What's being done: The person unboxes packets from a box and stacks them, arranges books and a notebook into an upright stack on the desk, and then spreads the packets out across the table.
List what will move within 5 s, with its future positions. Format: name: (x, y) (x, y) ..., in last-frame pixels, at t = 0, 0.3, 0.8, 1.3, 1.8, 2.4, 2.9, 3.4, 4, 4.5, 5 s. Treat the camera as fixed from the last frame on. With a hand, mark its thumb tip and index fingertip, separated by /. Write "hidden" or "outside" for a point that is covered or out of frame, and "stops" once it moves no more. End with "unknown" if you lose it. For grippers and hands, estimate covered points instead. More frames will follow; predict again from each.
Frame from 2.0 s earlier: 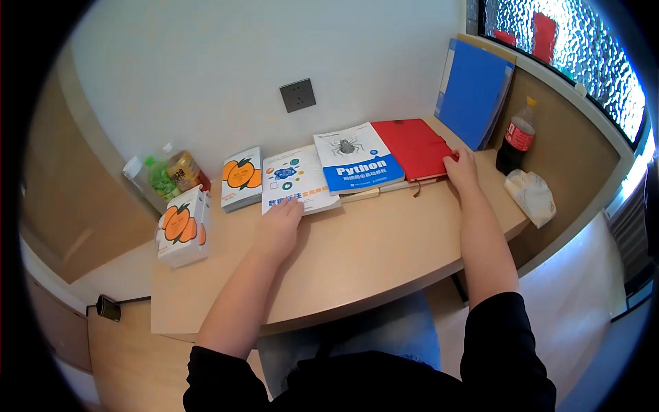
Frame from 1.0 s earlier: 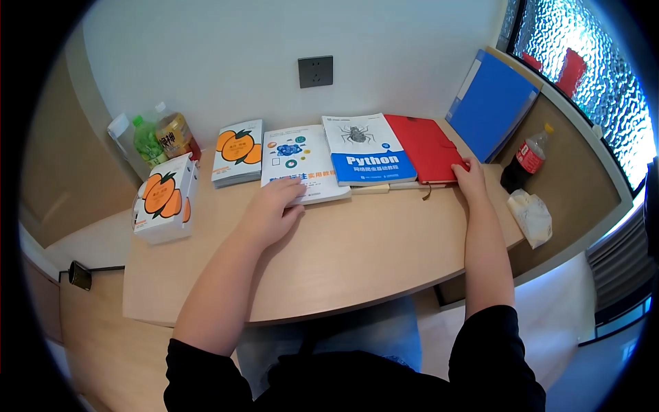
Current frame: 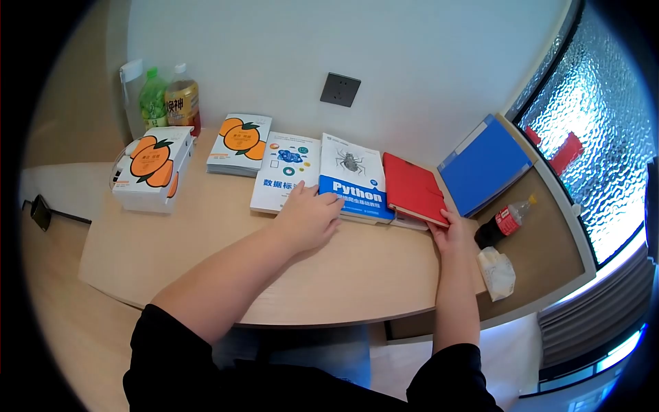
red notebook: (415, 190) (420, 186) (352, 185) (335, 170) (323, 171) (308, 169) (315, 164) (309, 166) (358, 167) (412, 192) (407, 197)
blue and white Python book: (354, 178) (342, 183) (311, 176) (333, 199) (356, 221) (326, 216) (308, 211) (325, 216) (297, 174) (342, 181) (373, 187)
white textbook with blue graphics: (286, 172) (286, 172) (286, 172) (286, 172) (280, 168) (297, 222) (282, 215) (311, 221) (293, 146) (335, 168) (370, 187)
left hand: (335, 222)/(339, 204) (315, 216)/(308, 207) (306, 215)/(302, 205) (305, 208)/(293, 173) (281, 171)/(280, 171) (279, 186)/(266, 178) (273, 165)/(268, 157) (294, 182)/(284, 178) (329, 232)/(317, 180) (401, 229)/(387, 210) (397, 234)/(386, 214)
right hand: (444, 209)/(440, 199) (451, 211)/(451, 196) (383, 221)/(389, 194) (381, 199)/(382, 171) (368, 189)/(369, 176) (349, 195)/(348, 170) (358, 190)/(351, 168) (360, 188)/(354, 168) (381, 175)/(368, 167) (431, 184)/(429, 185) (425, 190)/(423, 198)

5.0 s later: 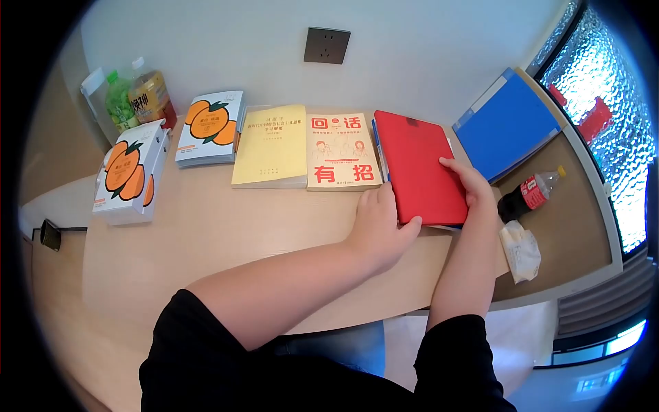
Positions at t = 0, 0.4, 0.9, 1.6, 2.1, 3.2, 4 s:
red notebook: (420, 168) (423, 163) (427, 162) (449, 148) (368, 145) (374, 153) (293, 142)
blue and white Python book: (379, 154) (390, 165) (397, 162) (420, 134) (397, 209) (406, 214) (319, 205)
white textbook with blue graphics: (376, 154) (382, 155) (386, 151) (409, 125) (316, 120) (313, 130) (237, 117)
thin white notebook: (379, 167) (379, 167) (382, 164) (399, 122) hidden (307, 136) hidden
cream book with red characters: (342, 150) (342, 150) (342, 150) (342, 150) (342, 150) (312, 144) hidden
left hand: (409, 217)/(395, 192) (412, 228)/(400, 183) (415, 235)/(397, 181) (422, 228)/(405, 170) (353, 169)/(331, 139) (346, 166)/(336, 151) (247, 148)/(244, 142)
right hand: (441, 158)/(438, 165) (448, 157)/(443, 161) (450, 158)/(442, 161) (465, 158)/(454, 136) (404, 144)/(392, 144) (415, 156)/(397, 147) (332, 143)/(324, 130)

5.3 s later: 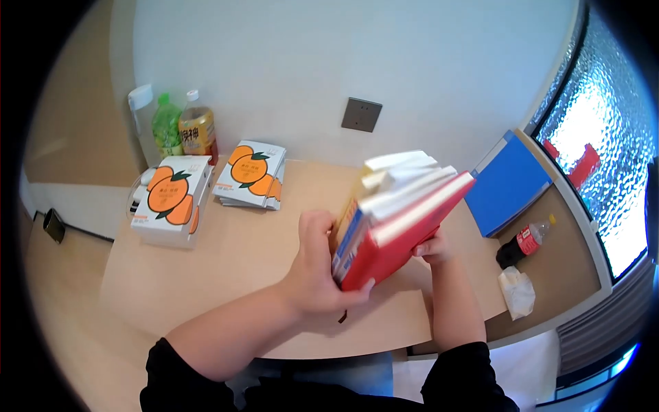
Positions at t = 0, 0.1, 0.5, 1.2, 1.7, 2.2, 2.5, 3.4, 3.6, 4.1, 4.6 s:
red notebook: (409, 232) (418, 241) (407, 225) (402, 241) (406, 232) (446, 228) (481, 233) (476, 238) (484, 228) (509, 208) (510, 208)
blue and white Python book: (391, 211) (402, 234) (367, 210) (390, 233) (388, 234) (437, 231) (461, 260) (457, 257) (470, 245) (504, 212) (502, 210)
white textbook with blue graphics: (371, 208) (386, 229) (351, 206) (377, 224) (374, 226) (420, 220) (465, 225) (461, 212) (470, 200) (504, 183) (503, 184)
thin white notebook: (396, 181) (404, 205) (389, 215) (362, 233) (356, 240) (399, 241) (447, 253) (439, 247) (450, 235) (490, 208) (488, 204)
cream book with red characters: (369, 188) (382, 206) (343, 207) (358, 221) (360, 224) (389, 234) (437, 241) (432, 241) (447, 229) (488, 204) (486, 200)
yellow book: (357, 196) (372, 198) (333, 206) (346, 216) (349, 217) (372, 222) (406, 228) (406, 222) (422, 213) (475, 192) (474, 189)
left hand: (367, 282)/(341, 220) (375, 290)/(349, 226) (380, 284)/(335, 203) (366, 290)/(343, 214) (383, 301)/(351, 217) (384, 308)/(367, 231) (380, 285)/(386, 241) (391, 290)/(398, 246) (409, 276)/(416, 236) (466, 233)/(472, 204) (465, 229)/(469, 203)
right hand: (413, 254)/(402, 205) (413, 254)/(404, 207) (437, 231)/(402, 202) (415, 218)/(389, 201) (411, 218)/(410, 191) (385, 315)/(396, 236) (431, 273)/(440, 234) (443, 252)/(444, 225) (459, 240)/(462, 215) (497, 208)/(499, 198) (492, 205)/(503, 214)

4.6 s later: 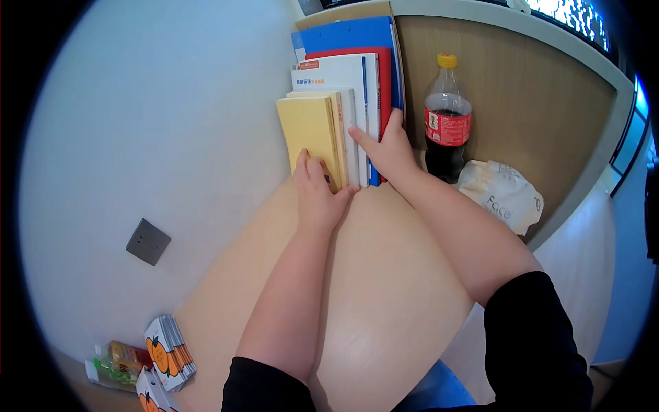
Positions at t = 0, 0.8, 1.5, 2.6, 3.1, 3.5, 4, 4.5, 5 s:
red notebook: (381, 103) (371, 99) (367, 91) (349, 75) stops
blue and white Python book: (371, 122) (363, 117) (360, 109) (349, 97) stops
white textbook with blue graphics: (338, 88) (327, 85) (330, 81) (320, 96) stops
thin white notebook: (348, 132) (337, 128) (336, 127) hidden hidden hidden hidden hidden hidden
yellow book: (309, 139) (301, 136) (301, 134) (292, 137) stops
stack of orange-print packets: (168, 351) (168, 351) (168, 351) (168, 351) (168, 351) (167, 348) (195, 315) (207, 301) (194, 329)
left hand: (354, 188)/(321, 161) (337, 177)/(299, 146) (339, 175)/(301, 143) (315, 248)/(286, 221) (215, 366)/(183, 347) (168, 363)/(157, 363) (198, 355)/(176, 336) (226, 354)/(191, 332) (165, 352)/(171, 332)
right hand: (351, 130)/(383, 115) (361, 158)/(382, 117) (354, 155)/(363, 116) (329, 198)/(344, 139) (362, 203)/(357, 170) (293, 309)/(287, 290) (198, 302)/(206, 280) (224, 284)/(224, 251) (213, 327)/(202, 296)

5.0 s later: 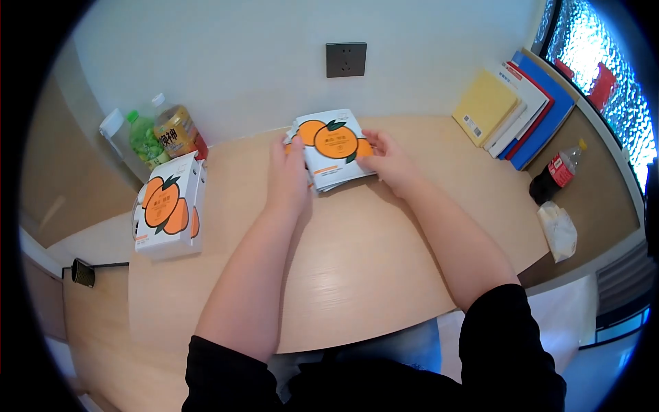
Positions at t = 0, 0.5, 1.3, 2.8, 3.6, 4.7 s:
stack of orange-print packets: (335, 147) (318, 155) (325, 157) (343, 166) (333, 148) (321, 185)
orange-print packet: (308, 149) (327, 145) stops
left hand: (298, 136)/(296, 134) (262, 141)/(256, 143) (319, 162)/(281, 139) (327, 155)/(305, 152) (320, 154)/(307, 140) (306, 214)/(282, 170)
right hand: (358, 158)/(362, 133) (374, 135)/(369, 133) (355, 148)/(358, 142) (347, 166)/(348, 150) (360, 146)/(355, 142) (329, 207)/(324, 166)

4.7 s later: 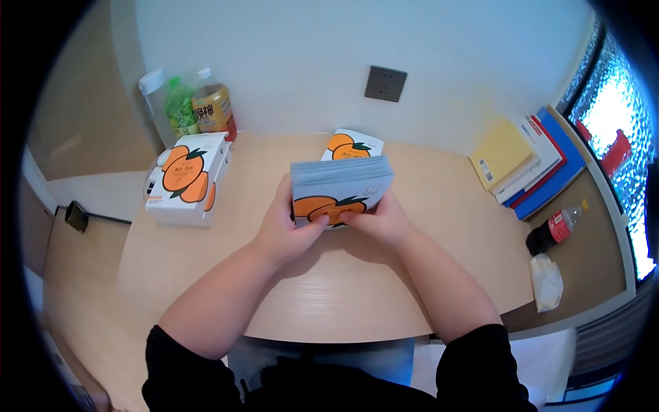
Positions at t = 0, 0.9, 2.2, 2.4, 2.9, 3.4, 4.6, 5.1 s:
stack of orange-print packets: (341, 193) (327, 223) (326, 230) (323, 229) (325, 231) (318, 227) (315, 233) (303, 225)
orange-print packet: hidden (339, 219) (489, 238) stops
orange-print packet: hidden hidden (353, 238) (391, 232) (474, 227) stops
orange-print packet: hidden hidden hidden (353, 239) (353, 239) (450, 218) stops
orange-print packet: hidden hidden hidden hidden hidden (345, 231) (397, 222) (410, 217)
orange-print packet: hidden hidden hidden hidden hidden hidden (330, 236) (361, 225)
left hand: (322, 215)/(311, 170) (310, 221)/(315, 208) (327, 243)/(327, 210) (323, 244)/(322, 211) (326, 245)/(318, 209) (327, 252)/(319, 208) (328, 255)/(315, 207) (321, 250)/(303, 205)
right hand: (344, 214)/(347, 176) (352, 222)/(364, 203) (356, 277)/(362, 241) (387, 267)/(394, 244) (355, 291)/(358, 256) (418, 257)/(434, 232) (406, 251)/(429, 226) (366, 254)/(385, 226)

